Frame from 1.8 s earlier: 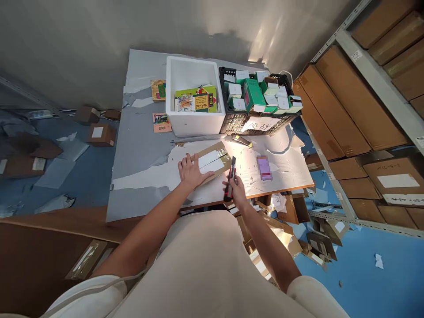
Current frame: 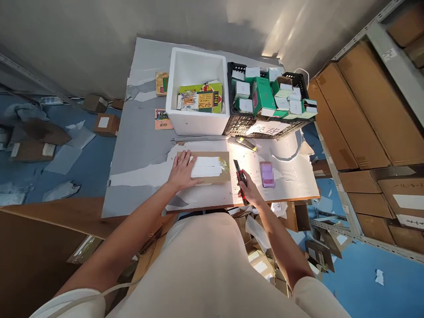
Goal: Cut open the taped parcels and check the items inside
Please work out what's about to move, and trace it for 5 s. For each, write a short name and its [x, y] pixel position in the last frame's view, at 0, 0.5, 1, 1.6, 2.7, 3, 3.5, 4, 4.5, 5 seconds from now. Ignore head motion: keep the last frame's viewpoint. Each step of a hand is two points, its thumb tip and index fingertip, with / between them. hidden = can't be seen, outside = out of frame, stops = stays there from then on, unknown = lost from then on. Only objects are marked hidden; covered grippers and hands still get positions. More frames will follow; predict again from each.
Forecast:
red and black utility knife: [241, 182] [239, 180] [233, 172] [234, 184] [242, 166] [241, 165] [238, 175] stops
left hand: [201, 178]/[196, 156] [205, 183]/[195, 157] [204, 182]/[195, 156] [205, 183]/[195, 156] [192, 172]/[186, 162] [198, 188]/[198, 177] [200, 191]/[198, 178] [199, 193]/[196, 175] [184, 185]/[189, 158] [200, 182]/[196, 182]
right hand: [239, 181]/[242, 170] [238, 182]/[241, 168] [236, 181]/[236, 168] [236, 191]/[235, 177] [242, 178]/[244, 167] [237, 167]/[240, 156] [212, 160]/[212, 156] [217, 147]/[214, 144] [215, 190]/[212, 185] [218, 171]/[216, 173]

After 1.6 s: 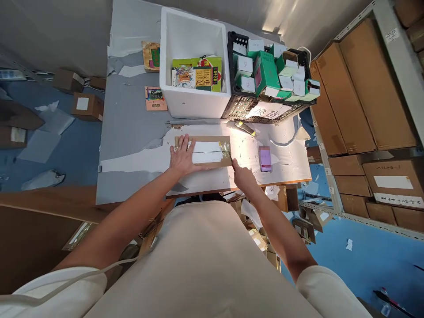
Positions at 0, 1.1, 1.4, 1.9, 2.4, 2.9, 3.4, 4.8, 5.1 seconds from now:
red and black utility knife: [235, 167] [241, 151] [241, 149] [240, 159] stops
left hand: [205, 167]/[193, 139] [192, 156]/[184, 145] [198, 172]/[197, 161] [199, 175]/[197, 163] [199, 177]/[195, 159] [182, 169]/[187, 142] [199, 166]/[195, 167] [192, 175]/[178, 148] unknown
right hand: [236, 174]/[235, 161] [240, 162]/[242, 152] [236, 151]/[239, 140] [212, 143]/[210, 139] [217, 130]/[213, 127] [215, 174]/[212, 169] [218, 155]/[215, 157] [195, 156]/[188, 152] [200, 160]/[190, 149]

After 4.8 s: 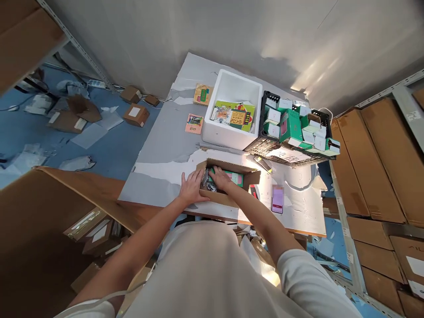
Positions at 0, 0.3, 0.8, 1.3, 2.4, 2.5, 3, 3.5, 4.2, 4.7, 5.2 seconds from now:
brown cardboard parcel with white label: [226, 182] [226, 181] [225, 180] [231, 159] [233, 163] stops
green and white product box: [229, 178] [223, 178] [224, 176] [241, 192] [223, 194] [224, 195] [226, 198] [225, 196] [225, 197] [223, 192] [220, 193]
right hand: [215, 179]/[209, 174] [218, 184]/[213, 173] [225, 183]/[224, 174] [242, 202]/[253, 197] [225, 203]/[224, 188] [225, 204]/[226, 189] [229, 206]/[229, 195] [227, 206]/[226, 185] [232, 200]/[235, 188] [223, 194]/[226, 191] [222, 200]/[228, 187]

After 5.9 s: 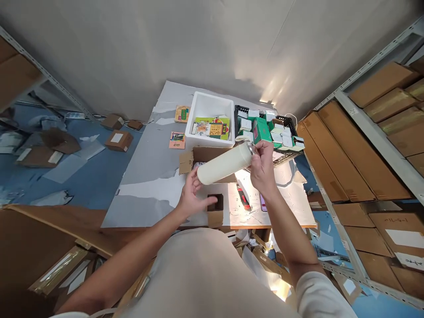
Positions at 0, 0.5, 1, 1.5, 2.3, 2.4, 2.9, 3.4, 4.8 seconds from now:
cream bottle with silver lid: [225, 163] [224, 163] [225, 166] [227, 165] [220, 176] [219, 177] [228, 195] [218, 201] hidden
left hand: [212, 199]/[197, 169] [193, 179]/[207, 176] [200, 186]/[213, 184] [214, 194]/[208, 177] [194, 196]/[210, 193] [190, 194]/[207, 192] [212, 213]/[211, 194] [214, 214]/[208, 196] [208, 211]/[208, 197]
right hand: [252, 155]/[254, 150] [250, 150]/[247, 141] [247, 154]/[244, 138] [248, 159]/[246, 138] [237, 167]/[232, 147] [233, 167]/[231, 149] [236, 198]/[242, 183] [222, 204]/[230, 191] [216, 205]/[215, 191]

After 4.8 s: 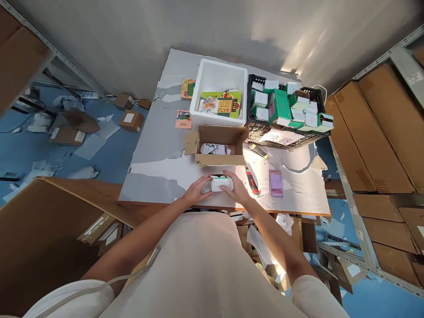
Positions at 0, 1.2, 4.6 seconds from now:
brown cardboard parcel with white label: [220, 147] [220, 147] [214, 181]
left hand: [213, 193]/[213, 180] [208, 190]/[212, 174] [192, 201]/[193, 183]
right hand: [221, 188]/[221, 174] [218, 195]/[217, 181] [229, 209]/[233, 196]

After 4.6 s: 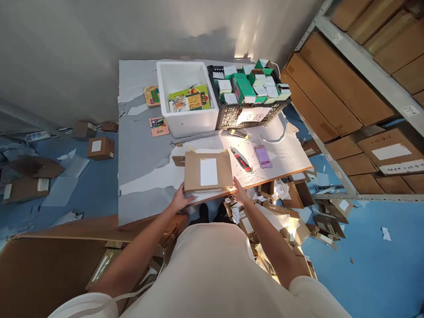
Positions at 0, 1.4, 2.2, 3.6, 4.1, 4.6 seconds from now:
brown cardboard parcel with white label: [208, 171] [302, 232] [309, 232] [301, 240] [317, 245] [273, 222]
left hand: [194, 196]/[189, 180] [289, 215]/[284, 208] [287, 220]/[286, 215] [270, 217]/[270, 221] [272, 210]/[277, 197] [204, 187]/[199, 183]
right hand: [230, 190]/[230, 179] [312, 249]/[315, 244] [330, 256]/[327, 265] [337, 258]/[330, 259] [331, 264]/[327, 256] [252, 173]/[249, 171]

